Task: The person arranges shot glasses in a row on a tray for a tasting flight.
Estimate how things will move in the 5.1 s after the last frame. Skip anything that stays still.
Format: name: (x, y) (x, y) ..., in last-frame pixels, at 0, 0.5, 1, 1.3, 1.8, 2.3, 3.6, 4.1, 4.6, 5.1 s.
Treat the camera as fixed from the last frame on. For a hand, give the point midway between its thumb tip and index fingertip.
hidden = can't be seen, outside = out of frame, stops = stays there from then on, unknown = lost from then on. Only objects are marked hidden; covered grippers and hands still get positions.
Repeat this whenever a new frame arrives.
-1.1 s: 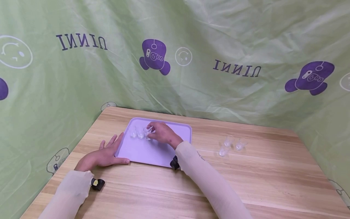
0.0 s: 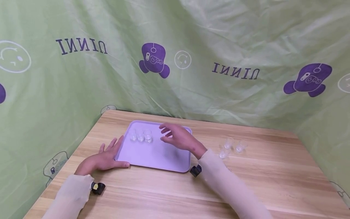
right hand: (160, 135) (179, 139) (201, 140) (217, 137) (236, 135) (243, 138) (240, 145) stops

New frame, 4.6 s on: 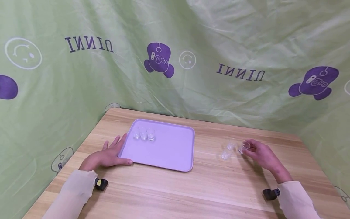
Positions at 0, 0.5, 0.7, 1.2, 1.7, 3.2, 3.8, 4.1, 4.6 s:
clear shot glass: (244, 148) (244, 148) (245, 148) (249, 144) (248, 137) (207, 135) (190, 137) (182, 139) (172, 140)
right hand: (243, 148) (244, 148) (245, 148) (249, 143) (248, 136) (206, 136) (189, 138) (180, 140) (170, 141)

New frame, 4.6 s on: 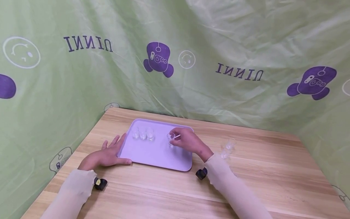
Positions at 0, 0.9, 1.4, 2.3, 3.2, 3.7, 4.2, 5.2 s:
clear shot glass: (171, 139) (162, 139) (161, 136) (158, 136) stops
right hand: (169, 140) (161, 139) (159, 137) (158, 139) (159, 139) (160, 139) (166, 137) (207, 136)

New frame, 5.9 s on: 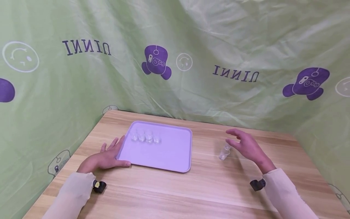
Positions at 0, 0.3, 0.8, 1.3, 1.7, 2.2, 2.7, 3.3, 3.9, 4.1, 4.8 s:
clear shot glass: (228, 145) (228, 145) (230, 144) (230, 144) (230, 144) (230, 142) (228, 138) (220, 138) (210, 136) (206, 136) (190, 136)
right hand: (227, 137) (228, 139) (229, 142) (229, 145) (230, 146) (230, 142) (228, 139) (220, 139) (209, 138) (205, 138) (189, 138)

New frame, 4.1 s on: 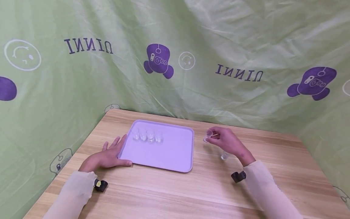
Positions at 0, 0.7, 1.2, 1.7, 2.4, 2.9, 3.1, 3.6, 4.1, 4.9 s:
clear shot glass: (208, 136) (192, 136) (181, 138) (172, 139) (168, 139) stops
right hand: (207, 138) (191, 137) (179, 140) (172, 141) (166, 141) (165, 140) (165, 140) (165, 140) (167, 139) (174, 136)

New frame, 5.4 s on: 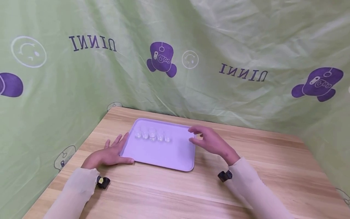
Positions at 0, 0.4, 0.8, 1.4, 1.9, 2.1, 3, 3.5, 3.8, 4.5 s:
clear shot glass: (228, 154) (228, 154) (228, 154) (228, 154) (228, 154) (228, 154) (222, 150) (215, 147) (209, 145) (197, 142)
right hand: (189, 136) (205, 140) (217, 144) (226, 151) (226, 153) (227, 153) (221, 152) (214, 147) (208, 145) (195, 143)

